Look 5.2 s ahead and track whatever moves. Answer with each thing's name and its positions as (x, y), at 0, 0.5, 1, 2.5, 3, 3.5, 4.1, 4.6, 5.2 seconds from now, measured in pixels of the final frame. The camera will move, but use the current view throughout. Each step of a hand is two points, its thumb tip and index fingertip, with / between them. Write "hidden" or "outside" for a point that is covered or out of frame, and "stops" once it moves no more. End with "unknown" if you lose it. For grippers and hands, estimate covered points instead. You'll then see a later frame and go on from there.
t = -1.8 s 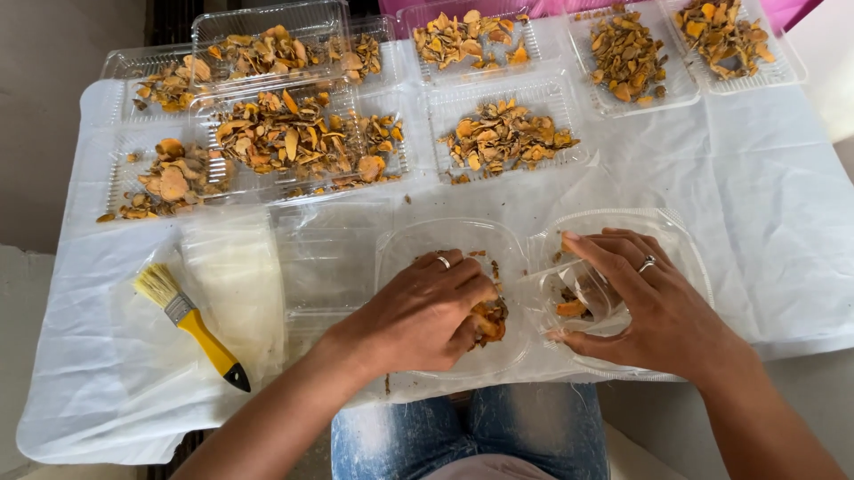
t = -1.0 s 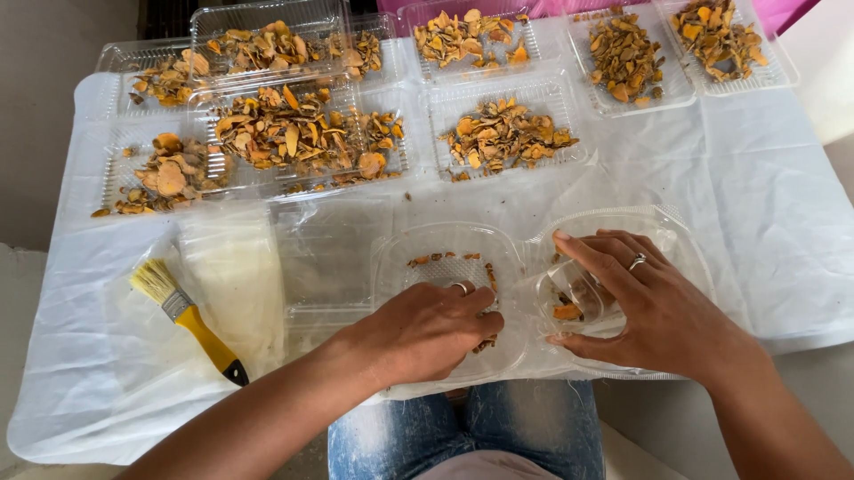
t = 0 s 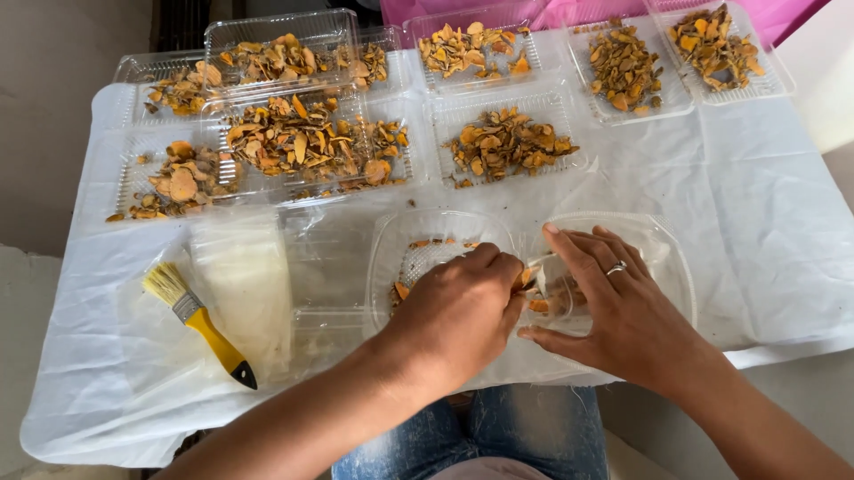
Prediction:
small clear plastic bag: (555, 291) (558, 288) (615, 288) (581, 293) (572, 288) (576, 289) stops
handful of dried turmeric slices: (524, 280) (544, 288) (600, 286) (569, 294) (558, 289) (562, 290) (561, 294) (562, 294) (565, 286)
left hand: (520, 292)/(512, 291) (536, 276)/(548, 262) (376, 271)/(388, 239) (440, 345)/(488, 272) (479, 349)/(511, 265) (474, 324)/(497, 327) (469, 333)/(468, 333) (550, 299)/(561, 272) (454, 331)/(514, 282)
right hand: (527, 337)/(551, 230) (534, 340)/(548, 220) (581, 339)/(632, 215) (569, 350)/(566, 225) (559, 348)/(552, 227) (563, 350)/(558, 229) (565, 354)/(556, 232) (558, 348)/(547, 238) (566, 346)/(553, 231)

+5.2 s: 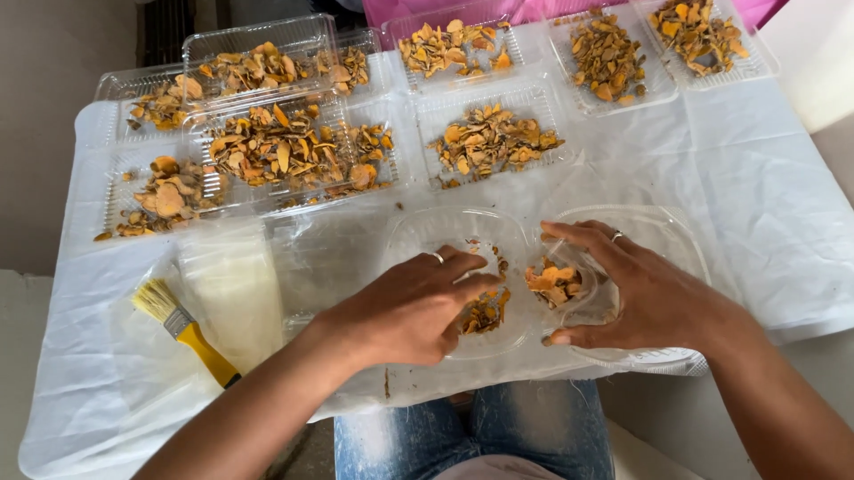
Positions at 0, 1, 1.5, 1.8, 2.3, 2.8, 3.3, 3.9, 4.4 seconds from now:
handful of dried turmeric slices: (555, 283) (547, 290) (547, 295) (546, 296) (543, 297) (544, 290) (560, 293) (551, 300) (553, 297)
left hand: (446, 334)/(504, 281) (447, 336)/(501, 313) (457, 331)/(474, 341) (453, 337)/(460, 348) (478, 312)/(489, 301) (544, 297)/(531, 274) (548, 293)/(547, 281) (460, 281)/(487, 252) (425, 320)/(465, 314)

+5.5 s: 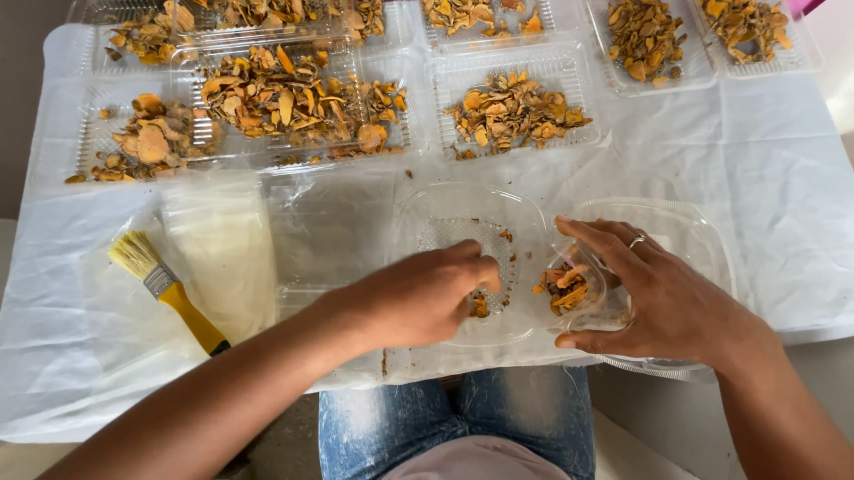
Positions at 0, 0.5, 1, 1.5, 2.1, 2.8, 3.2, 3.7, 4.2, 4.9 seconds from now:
small clear plastic bag: (578, 287) (580, 292) (580, 293) (594, 292) (584, 289) (583, 289) (585, 292) (580, 292) (594, 287) (577, 223)
handful of dried turmeric slices: (564, 287) (564, 292) (563, 294) (579, 292) (569, 290) (566, 288) (570, 291) (565, 293) (580, 284) (574, 220)
left hand: (448, 298)/(495, 296) (462, 322)/(474, 329) (485, 287)/(496, 288) (558, 280)/(564, 293) (466, 311)/(479, 319) (469, 286)/(489, 303) (501, 280)/(508, 274) (481, 314)/(482, 327) (530, 275)/(583, 269) (503, 270)/(519, 245)
right hand: (568, 348)/(559, 220) (569, 352)/(558, 226) (569, 355)/(558, 227) (575, 352)/(563, 227) (574, 352)/(561, 228) (572, 353)/(559, 226) (576, 355)/(560, 229) (571, 356)/(557, 230) (582, 349)/(572, 218) (633, 288)/(652, 168)

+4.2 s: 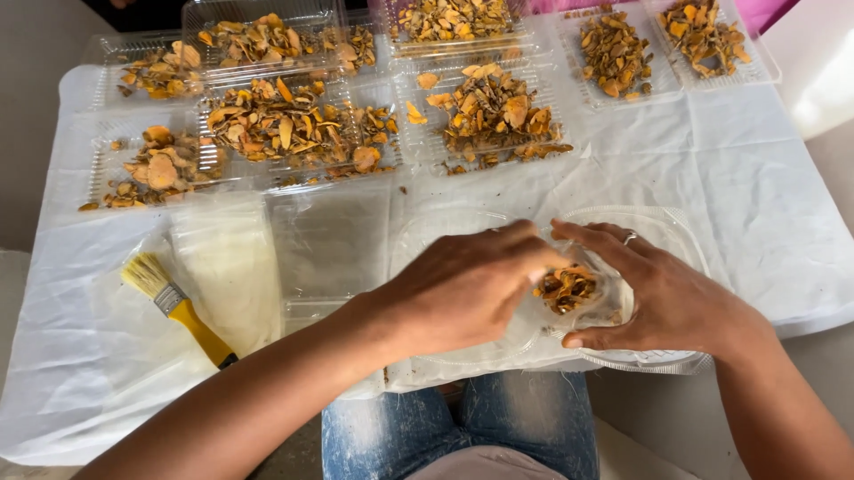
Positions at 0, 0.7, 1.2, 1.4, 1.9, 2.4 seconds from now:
small clear plastic bag: (579, 289) (546, 221) (458, 274) (449, 296) (451, 330) (464, 347)
handful of dried turmeric slices: (566, 287) (543, 219) (456, 274) (448, 299) (447, 340) (464, 357)
left hand: (517, 278)/(566, 271) (483, 265)/(495, 241) (462, 333)/(444, 247) (458, 334)/(445, 274) (432, 321)/(438, 302) (478, 310)/(473, 300)
right hand: (572, 349)/(555, 226) (601, 279)/(609, 172) (503, 268)/(482, 244) (494, 281)/(470, 258) (501, 309)/(492, 248) (518, 287)/(509, 271)

